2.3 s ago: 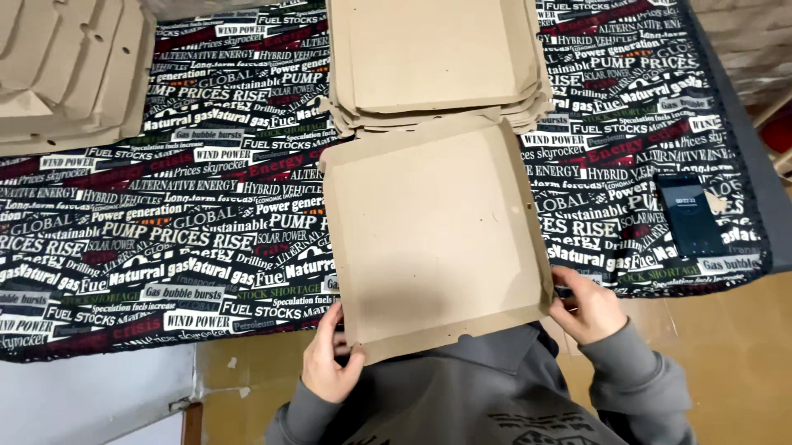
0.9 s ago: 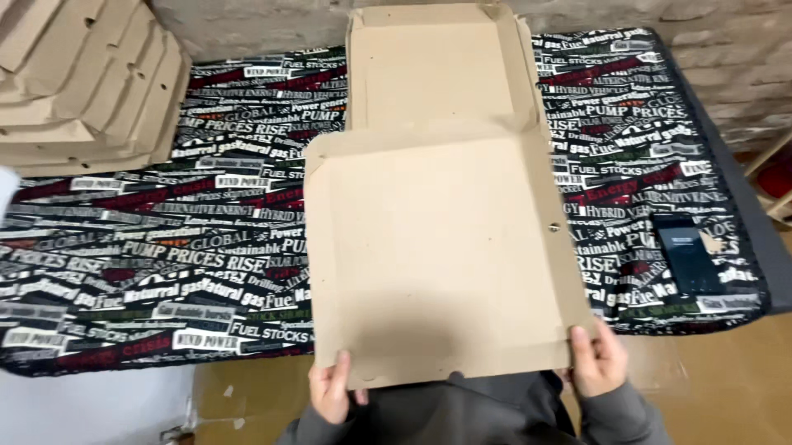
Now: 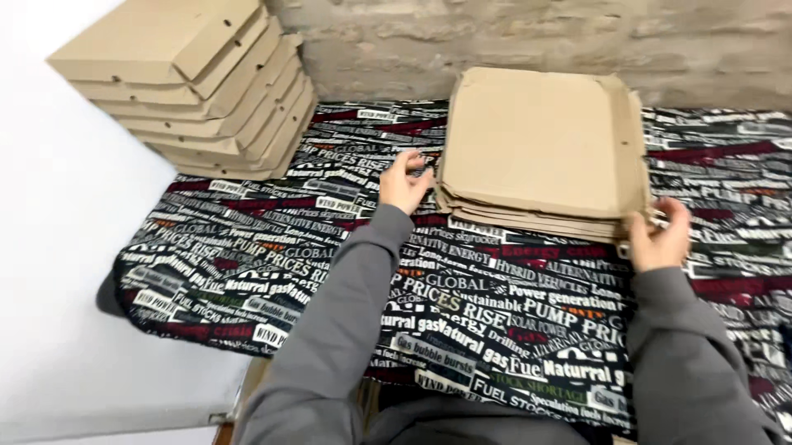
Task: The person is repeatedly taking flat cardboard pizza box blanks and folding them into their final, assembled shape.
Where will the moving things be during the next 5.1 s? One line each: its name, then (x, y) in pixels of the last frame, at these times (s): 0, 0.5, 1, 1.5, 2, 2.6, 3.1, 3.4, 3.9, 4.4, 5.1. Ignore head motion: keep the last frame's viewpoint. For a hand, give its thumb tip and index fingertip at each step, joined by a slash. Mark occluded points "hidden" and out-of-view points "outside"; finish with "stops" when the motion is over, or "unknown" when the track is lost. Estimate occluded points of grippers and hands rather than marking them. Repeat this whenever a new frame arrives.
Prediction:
brown cardboard pizza box lid: (158, 35) (149, 21) (156, 23) (319, 124) (550, 267) (553, 336) (327, 195) (311, 226) (321, 233) stops
brown cardboard pizza box base tray: hidden hidden hidden hidden hidden hidden (535, 320) (521, 337) (514, 351) (528, 360) (517, 333)
left hand: (428, 170)/(417, 151) (237, 63)/(215, 44) (176, 60)/(170, 36) unknown
right hand: (638, 213)/(661, 199) (584, 236)/(587, 226) (563, 248)/(560, 242) (567, 247)/(564, 244) (629, 288)/(621, 268) (694, 339)/(645, 311) (636, 343)/(647, 313) (629, 353)/(628, 321) (634, 269)/(631, 261) (606, 271)/(599, 260) (675, 282)/(673, 271)

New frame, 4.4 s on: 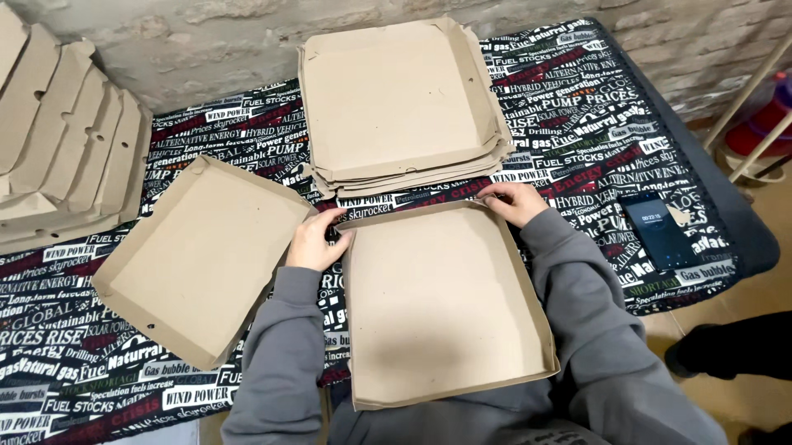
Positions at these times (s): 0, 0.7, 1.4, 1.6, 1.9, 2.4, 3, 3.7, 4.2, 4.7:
brown cardboard pizza box lid: (202, 260) (202, 260) (202, 260) (202, 260) (202, 260) (202, 260) (202, 260) (283, 290) (331, 329) (388, 268)
brown cardboard pizza box base tray: (445, 303) (429, 283) (423, 274) (419, 275) (414, 288) (417, 212) (402, 93) (391, 93) stops
left hand: (347, 232)/(344, 211) (307, 211)/(308, 202) (358, 386)/(348, 354) (357, 387)/(344, 354) (352, 385)/(339, 357) (327, 317)/(322, 294) (318, 192)/(305, 181) (360, 310)/(365, 298) (442, 393)/(426, 350) (242, 312)/(238, 286)
right hand: (487, 200)/(478, 192) (536, 191)/(533, 182) (554, 316)/(545, 299) (553, 320)/(546, 302) (548, 344)/(543, 306) (548, 267)/(551, 242) (490, 126)/(498, 114) (451, 202)/(446, 192) (447, 274)/(422, 243) (518, 255)/(502, 214)

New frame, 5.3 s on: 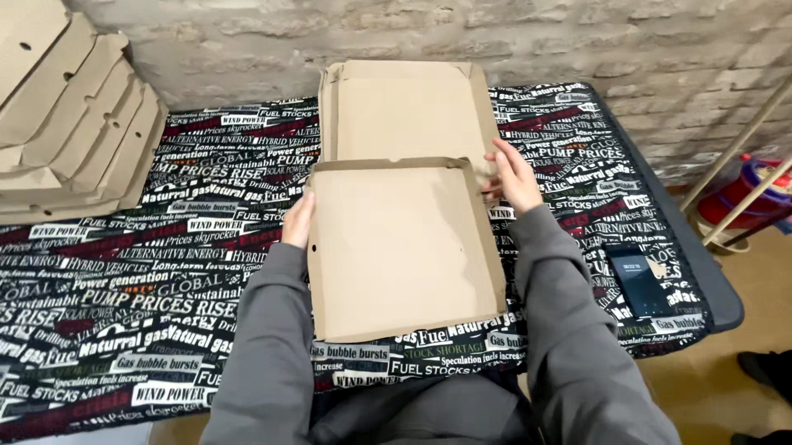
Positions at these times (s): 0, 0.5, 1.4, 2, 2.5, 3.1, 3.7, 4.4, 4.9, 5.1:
brown cardboard pizza box lid: (406, 250) (408, 255) (402, 270) (388, 285) (415, 180) (376, 148) (378, 149) (409, 107) (410, 125) (415, 121)
left hand: (311, 191)/(314, 187) (320, 199)/(322, 188) (299, 193)/(308, 184) (285, 197)/(292, 205) (333, 229)/(329, 218) (312, 203)/(321, 199) (314, 206)/(314, 201) (342, 160)/(318, 135) (282, 147)/(263, 122) (129, 96)/(104, 85)
right hand: (497, 156)/(493, 144) (482, 166)/(476, 161) (480, 173)/(476, 172) (456, 210)/(453, 201) (505, 160)/(501, 163) (470, 182)/(466, 175) (462, 196)/(466, 182) (491, 169)/(509, 155) (480, 180)/(493, 164) (482, 175)/(496, 158)

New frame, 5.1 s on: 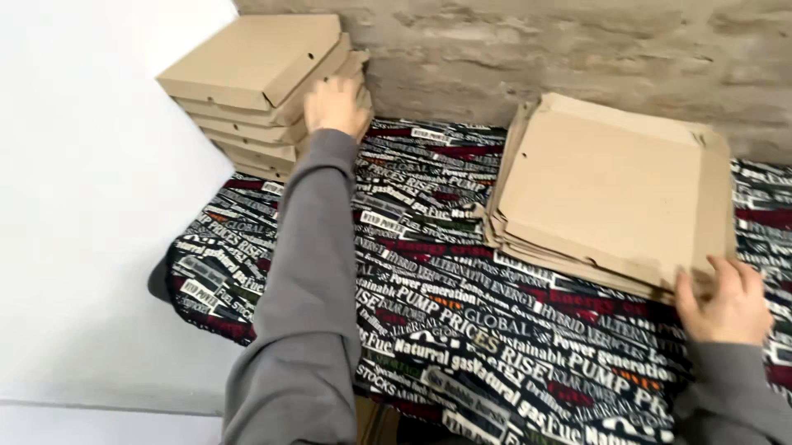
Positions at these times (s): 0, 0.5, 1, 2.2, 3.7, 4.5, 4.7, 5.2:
brown cardboard pizza box lid: (254, 58) (260, 60) (366, 79) (560, 326) (366, 249) stops
brown cardboard pizza box base tray: hidden hidden hidden (646, 399) (555, 376) (560, 376) (548, 372) (618, 273)
left hand: (362, 112)/(349, 101) (272, 105)/(277, 85) (356, 131)/(361, 123) (416, 374)/(439, 358) (461, 436)/(451, 387) outside/(447, 381) (458, 439)/(439, 385) (487, 365)/(471, 279)
right hand: (686, 274)/(715, 260) (680, 272)/(702, 260) (685, 276)/(702, 263) (691, 310)/(673, 298) (683, 316)/(678, 312) outside outside (737, 431)/(746, 409)

